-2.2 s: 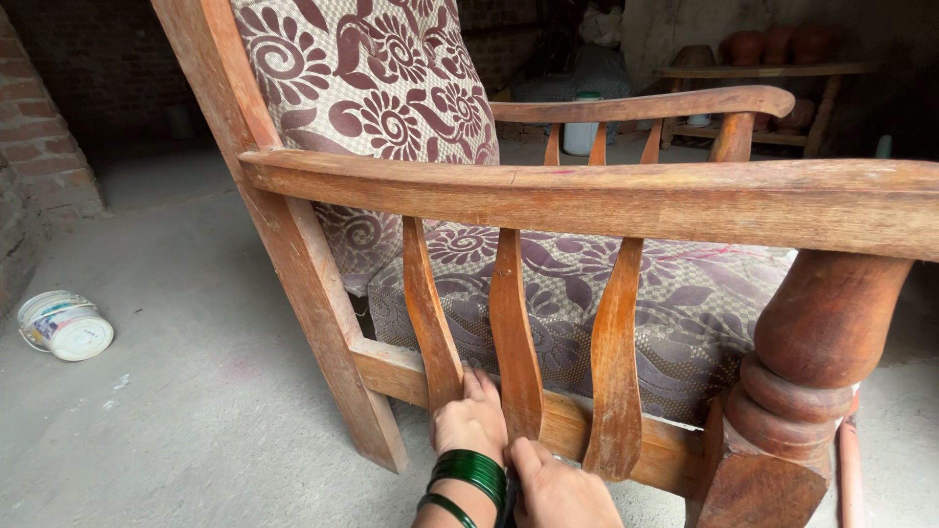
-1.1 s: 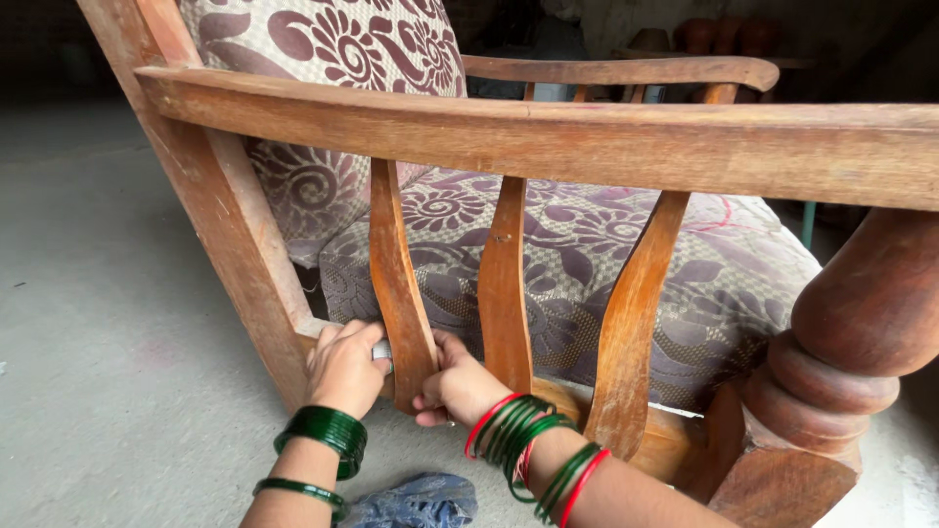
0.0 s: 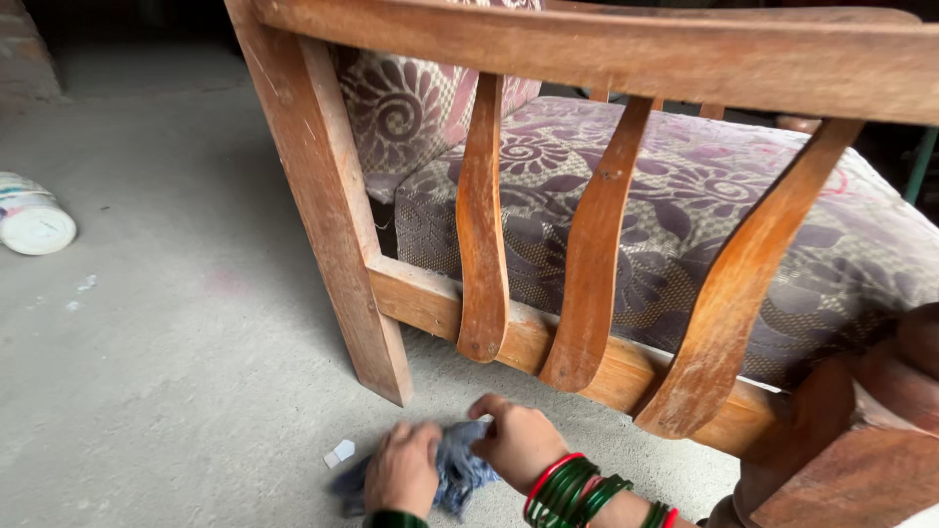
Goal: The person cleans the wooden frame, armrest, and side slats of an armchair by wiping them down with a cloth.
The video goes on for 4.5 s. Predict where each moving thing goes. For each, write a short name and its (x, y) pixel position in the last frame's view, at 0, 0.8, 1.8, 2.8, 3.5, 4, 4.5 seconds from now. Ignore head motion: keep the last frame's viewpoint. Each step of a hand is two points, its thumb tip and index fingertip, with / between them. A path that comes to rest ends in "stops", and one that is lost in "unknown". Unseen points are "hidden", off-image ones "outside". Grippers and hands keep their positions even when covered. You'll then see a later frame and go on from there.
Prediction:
blue patterned cloth: (448, 462) outside (600, 312) (506, 401) (621, 411) (539, 386) (581, 327)
left hand: (432, 452)/(436, 440) (473, 171)/(436, 64) (501, 347)/(491, 292) (508, 435)/(519, 407) (531, 343)/(522, 323) (432, 294)/(444, 249) (448, 283)/(459, 278)
right hand: (474, 440)/(468, 418) (475, 162)/(453, 72) (525, 416)/(530, 315) (611, 381)/(579, 309) (580, 428)/(553, 357) (509, 305)/(512, 259) (488, 385)/(518, 303)

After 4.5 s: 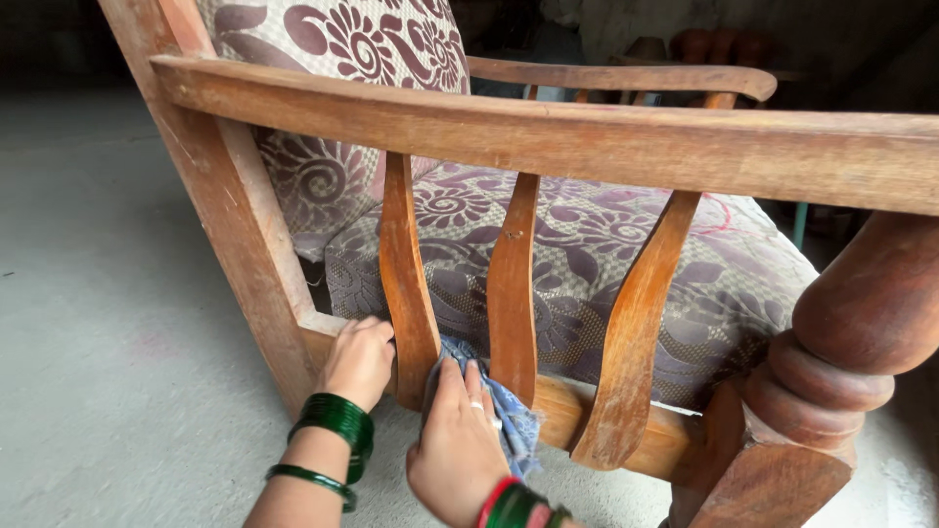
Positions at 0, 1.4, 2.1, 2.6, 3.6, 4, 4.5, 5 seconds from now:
blue patterned cloth: (491, 403) (446, 378) (448, 427) (449, 430) (378, 406) (353, 484) (356, 500) (366, 432)
left hand: (384, 343)/(395, 336) (367, 337)/(378, 332) (361, 344)/(383, 335) (346, 346)/(349, 343) (377, 374)/(382, 359) (333, 452)/(336, 439) (334, 434)/(321, 378) (349, 430)/(282, 363)
right hand: (425, 449)/(452, 361) (439, 449)/(445, 381) (452, 422)/(459, 388) (461, 417)/(459, 374) (450, 408)/(436, 377) (443, 419)/(423, 390) (397, 414)/(402, 373) (397, 359)/(394, 348)

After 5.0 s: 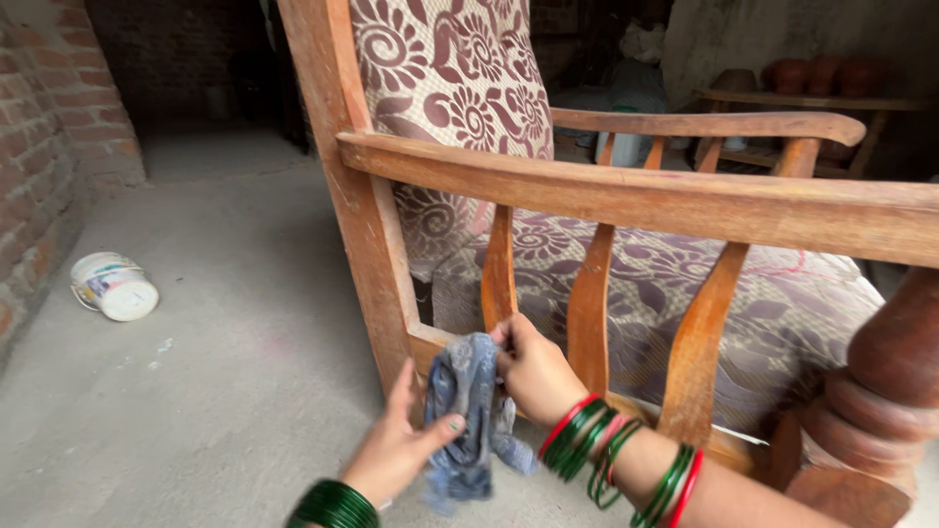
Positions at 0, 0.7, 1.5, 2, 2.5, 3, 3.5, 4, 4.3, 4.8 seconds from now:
blue patterned cloth: (467, 414) (377, 271) (399, 305) (415, 344) (398, 299) (411, 363) (429, 380) (462, 384) (413, 384) (437, 350)
left hand: (453, 412)/(403, 356) (401, 229)/(408, 208) (358, 222)/(363, 216) (396, 300)/(384, 316) (358, 233)/(363, 217) (387, 332)/(382, 340) (434, 369)/(426, 353) (489, 402)/(478, 367) (402, 375)/(407, 373) (464, 352)/(459, 332)
right hand: (493, 358)/(490, 349) (458, 294)/(471, 245) (460, 308)/(471, 249) (448, 284)/(448, 264) (442, 277)/(423, 249) (443, 281)/(443, 272) (445, 281)/(450, 276) stops

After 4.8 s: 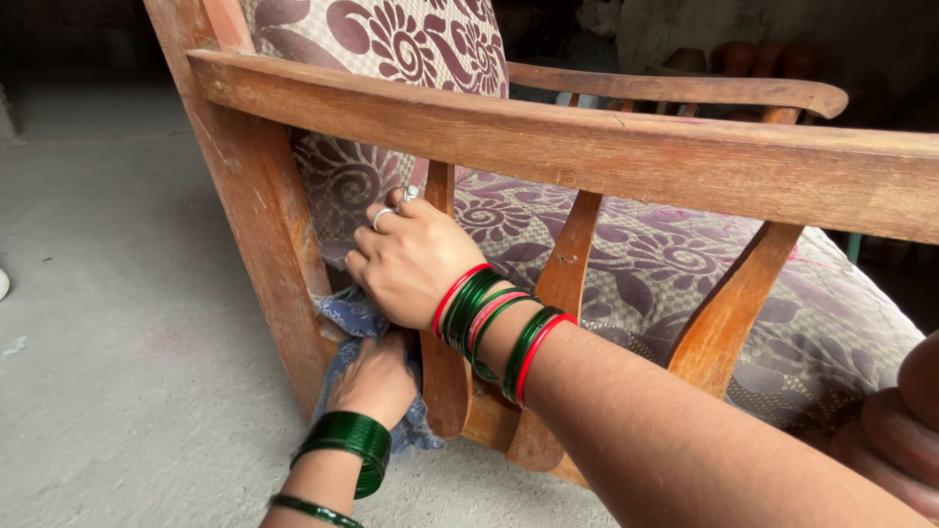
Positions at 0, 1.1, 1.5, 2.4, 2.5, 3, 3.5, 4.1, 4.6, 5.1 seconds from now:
blue patterned cloth: (367, 359) (266, 372) (125, 127) (265, 271) (221, 258) (293, 279) (287, 379) (254, 282) (292, 364) (299, 384)
left hand: (402, 361)/(396, 333) (219, 334)/(163, 274) (213, 63)/(186, 22) (290, 290)/(255, 230) (314, 253)/(306, 192) (312, 338)/(321, 318) (278, 374)/(272, 367) (267, 305)/(268, 298) (351, 359)/(340, 349) (347, 390)/(329, 383)
right hand: (366, 276)/(378, 269) (240, 295)/(269, 255) (190, 161)/(158, 79) (346, 310)/(351, 279) (340, 314)/(354, 276) (328, 325)/(353, 279) (326, 321)/(343, 279) (318, 318)/(329, 286) (308, 317)/(321, 284) (324, 310)/(327, 287)

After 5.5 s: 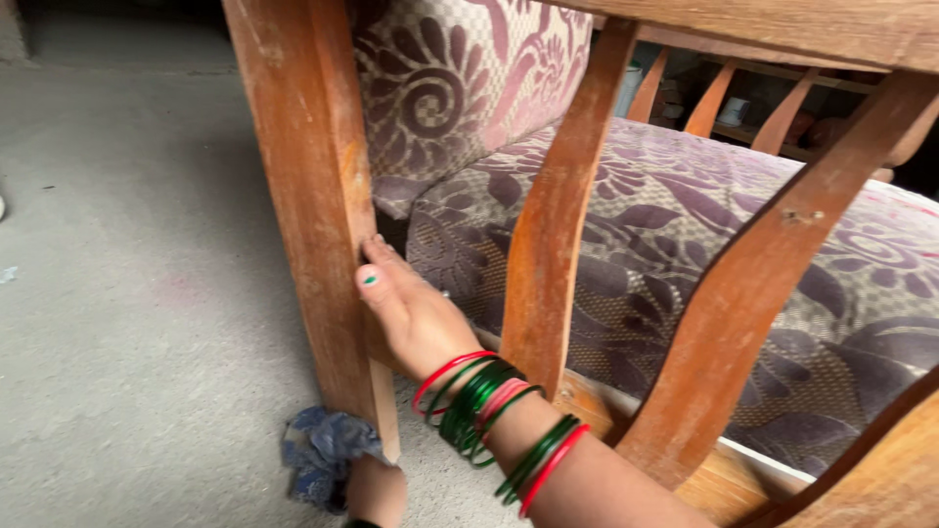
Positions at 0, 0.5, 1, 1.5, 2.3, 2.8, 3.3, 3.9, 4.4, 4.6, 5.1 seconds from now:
blue patterned cloth: (329, 452) (289, 359) (354, 435) (364, 389) (360, 461) (434, 321) (446, 351) (476, 392) (606, 376) (575, 423) (665, 456)
left hand: (394, 476)/(385, 480) (334, 390)/(326, 365) (348, 475)/(327, 433) (330, 450)/(319, 377) (348, 471)/(357, 433) (412, 289)/(421, 238) (435, 388)/(459, 343) (427, 327)/(451, 320) (568, 400)/(587, 349) (555, 488)/(571, 433) (616, 498)/(615, 398)
right hand: (370, 275)/(373, 243) (367, 271)/(372, 242) (381, 488)/(392, 425) (367, 405)/(382, 368) (370, 449)/(385, 418) (560, 366)/(526, 274) (738, 347)/(706, 279) outside/(921, 317) outside outside (703, 503)/(665, 409)

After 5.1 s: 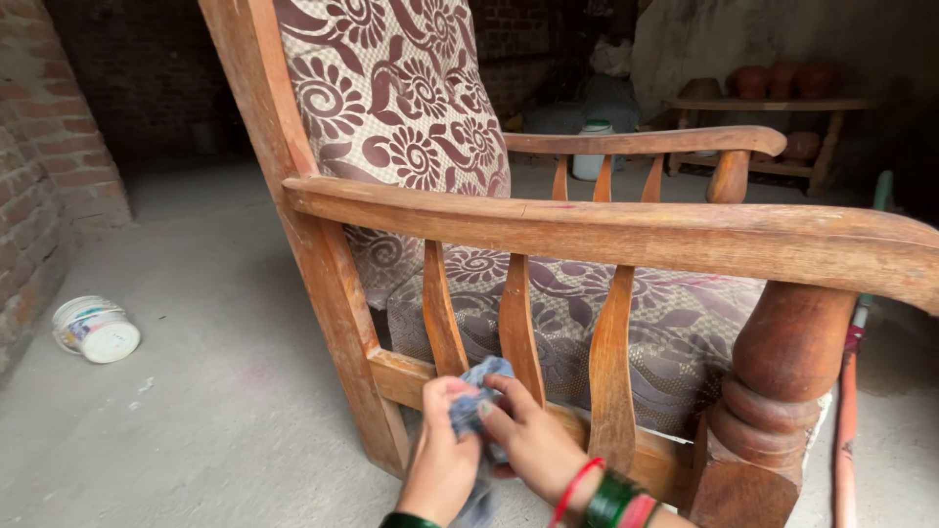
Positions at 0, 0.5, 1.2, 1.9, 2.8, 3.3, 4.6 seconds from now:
blue patterned cloth: (478, 408) (471, 371) (477, 386) (419, 383) (439, 383) (472, 409) (770, 289)
left hand: (464, 432)/(457, 387) (387, 395)/(401, 362) (423, 366)/(424, 366) (411, 391)/(423, 379) (393, 371)/(401, 359) (427, 397)/(424, 395) (771, 128)/(694, 158)
right hand: (480, 419)/(481, 388) (466, 366)/(474, 333) (449, 450)/(484, 388) (460, 421)/(471, 363) (464, 432)/(466, 406) (472, 484)/(473, 465) (707, 253)/(694, 214)

